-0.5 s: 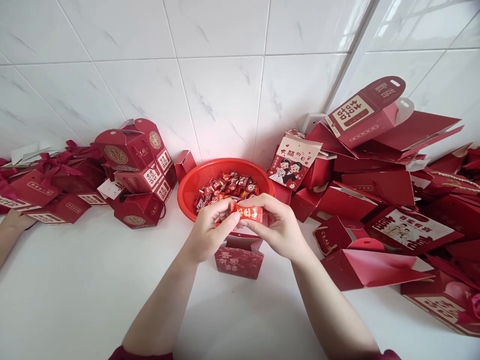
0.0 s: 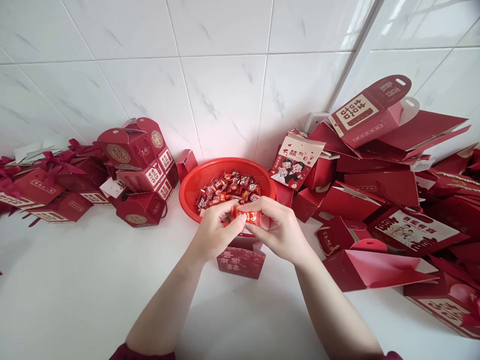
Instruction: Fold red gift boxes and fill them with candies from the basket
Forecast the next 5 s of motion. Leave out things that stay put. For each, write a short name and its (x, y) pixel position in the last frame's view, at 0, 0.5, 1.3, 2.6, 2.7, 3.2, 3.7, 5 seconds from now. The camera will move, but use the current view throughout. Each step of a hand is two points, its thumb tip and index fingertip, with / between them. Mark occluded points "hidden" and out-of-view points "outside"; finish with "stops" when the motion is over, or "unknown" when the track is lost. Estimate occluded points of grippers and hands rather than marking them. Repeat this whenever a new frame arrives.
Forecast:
small orange-red wrapped candy: (247, 216) (248, 216) (245, 212) (248, 217) (247, 218) (242, 247) (231, 316) hidden
left hand: (245, 215)/(241, 225) (244, 216)/(244, 224) (241, 208)/(239, 225) (239, 211)/(245, 234) (238, 212)/(244, 235) (238, 251)/(240, 235) (238, 230)/(231, 243) (242, 254)/(232, 247)
right hand: (245, 223)/(240, 214) (245, 223)/(240, 213) (243, 222)/(244, 210) (253, 212)/(249, 237) (254, 212)/(247, 233) (252, 241)/(250, 244) (232, 329)/(231, 304) (256, 252)/(243, 219)

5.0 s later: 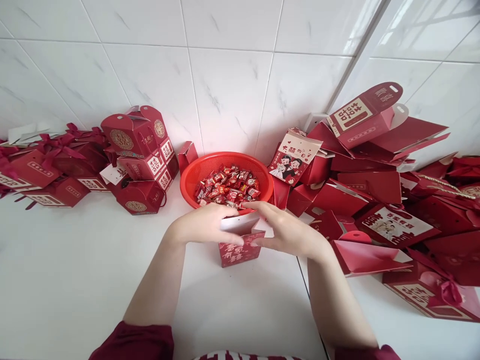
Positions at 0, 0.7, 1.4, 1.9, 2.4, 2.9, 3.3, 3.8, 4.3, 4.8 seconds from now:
red floral gift box with lettering: (240, 246) (239, 237) (239, 246) (174, 220) (160, 181) (169, 179) (171, 173) (171, 171) (171, 173) (175, 165)
left hand: (241, 237)/(231, 232) (233, 222)/(235, 230) (234, 225)/(216, 226) (151, 209)/(149, 214) (149, 176)/(152, 179) (164, 181)/(165, 182) (170, 170)/(170, 175) (174, 169)/(171, 170) (170, 168)/(170, 173) (177, 161)/(173, 160)
right hand: (254, 237)/(243, 206) (248, 219)/(248, 226) (246, 222)/(253, 232) (254, 224)/(249, 229) (257, 222)/(253, 228) (258, 220)/(253, 226) (260, 213)/(255, 219) (258, 213)/(252, 218) stops

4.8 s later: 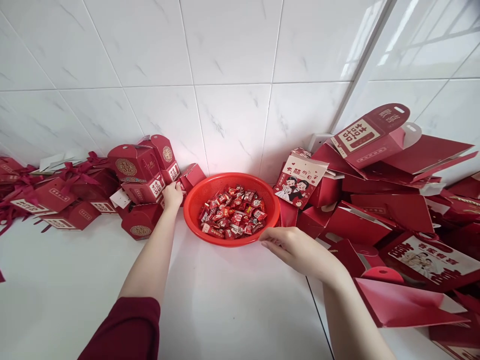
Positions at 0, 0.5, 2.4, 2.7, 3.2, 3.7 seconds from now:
gift box with cartoon couple: (299, 181) (299, 181) (299, 181) (299, 181) (301, 181) (313, 194)
left hand: (184, 183)/(181, 182) (171, 212)/(162, 198) unknown
right hand: (266, 241)/(261, 247) (269, 242)/(263, 247) (459, 282)/(448, 283) (374, 249)/(366, 247) (315, 179)/(318, 165) (338, 183)/(328, 178)

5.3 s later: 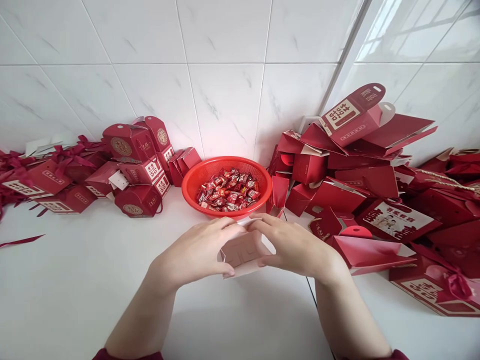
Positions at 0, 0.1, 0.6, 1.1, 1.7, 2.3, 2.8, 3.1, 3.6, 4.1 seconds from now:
gift box with cartoon couple: (245, 251) (243, 253) (245, 254) (240, 248) (233, 235) (232, 237) (235, 234) (234, 233) (234, 233) (224, 244)
left hand: (235, 270)/(252, 236) (234, 275)/(252, 235) (239, 277)/(255, 239) (236, 270)/(254, 236) (221, 234)/(222, 232) (223, 238)/(224, 225) (225, 235)/(224, 223) (224, 236)/(225, 222) (225, 232)/(225, 223) (212, 247)/(214, 238)
right hand: (264, 255)/(249, 236) (264, 262)/(249, 235) (262, 266)/(254, 240) (258, 250)/(253, 241) (250, 233)/(247, 232) (249, 229)/(249, 233) (251, 227)/(251, 233) (250, 225)/(255, 235) (249, 208)/(244, 208) (217, 216)/(205, 206)

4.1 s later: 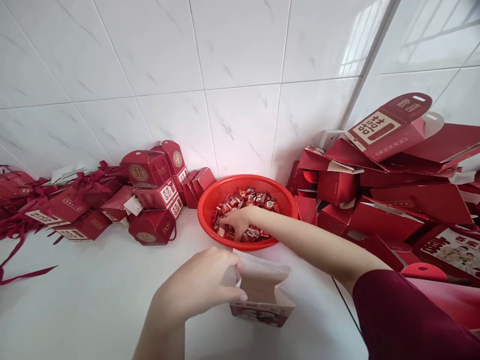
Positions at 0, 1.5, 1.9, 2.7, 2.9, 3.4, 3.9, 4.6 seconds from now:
gift box with cartoon couple: (261, 293) (257, 280) stops
long red wrapped candy: hidden (258, 229) (258, 235) (259, 240) (258, 244) (267, 225) (270, 230) (264, 232)
left hand: (245, 296)/(245, 280) (247, 224)/(242, 235) (257, 242)/(250, 228) (256, 246)/(257, 236) (252, 249)/(254, 243) (263, 222)/(269, 229) (267, 226)/(271, 236) (268, 229)/(266, 235)
right hand: (239, 244)/(224, 230) (276, 239)/(272, 221) (270, 246)/(267, 228) (271, 244)/(266, 241) (266, 252)/(264, 248) (276, 244)/(269, 238) (272, 246)/(276, 252) (271, 242)/(277, 255)

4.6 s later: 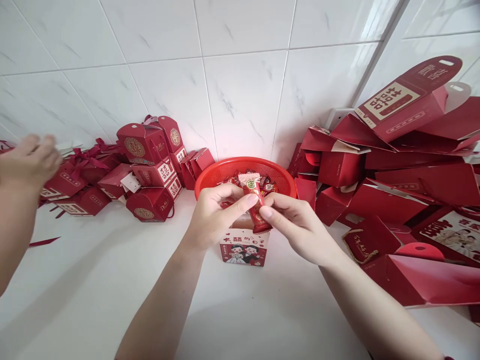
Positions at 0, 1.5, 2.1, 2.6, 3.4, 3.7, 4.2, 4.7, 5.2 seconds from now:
gift box with cartoon couple: (244, 246) (246, 248) (244, 246) (242, 245) (246, 251) (245, 252) (244, 268) (246, 270) (246, 259)
long red wrapped candy: (255, 201) (270, 203) (265, 201) (254, 209) (243, 222) (245, 226) (259, 263) (247, 273) hidden
left hand: (258, 197)/(257, 205) (273, 227)/(271, 225) (266, 228)/(263, 223) (236, 210)/(234, 220) (238, 216)/(227, 229) (244, 229)/(234, 234) (238, 279)/(258, 242) (241, 286)/(261, 242) (241, 239)/(245, 226)
right hand: (261, 209)/(267, 224) (275, 196)/(273, 196) (271, 198)/(271, 197) (264, 210)/(262, 205) (252, 224)/(251, 224) (255, 226)/(253, 230) (269, 261)/(257, 253) (275, 273)/(258, 264) (274, 255)/(257, 248)

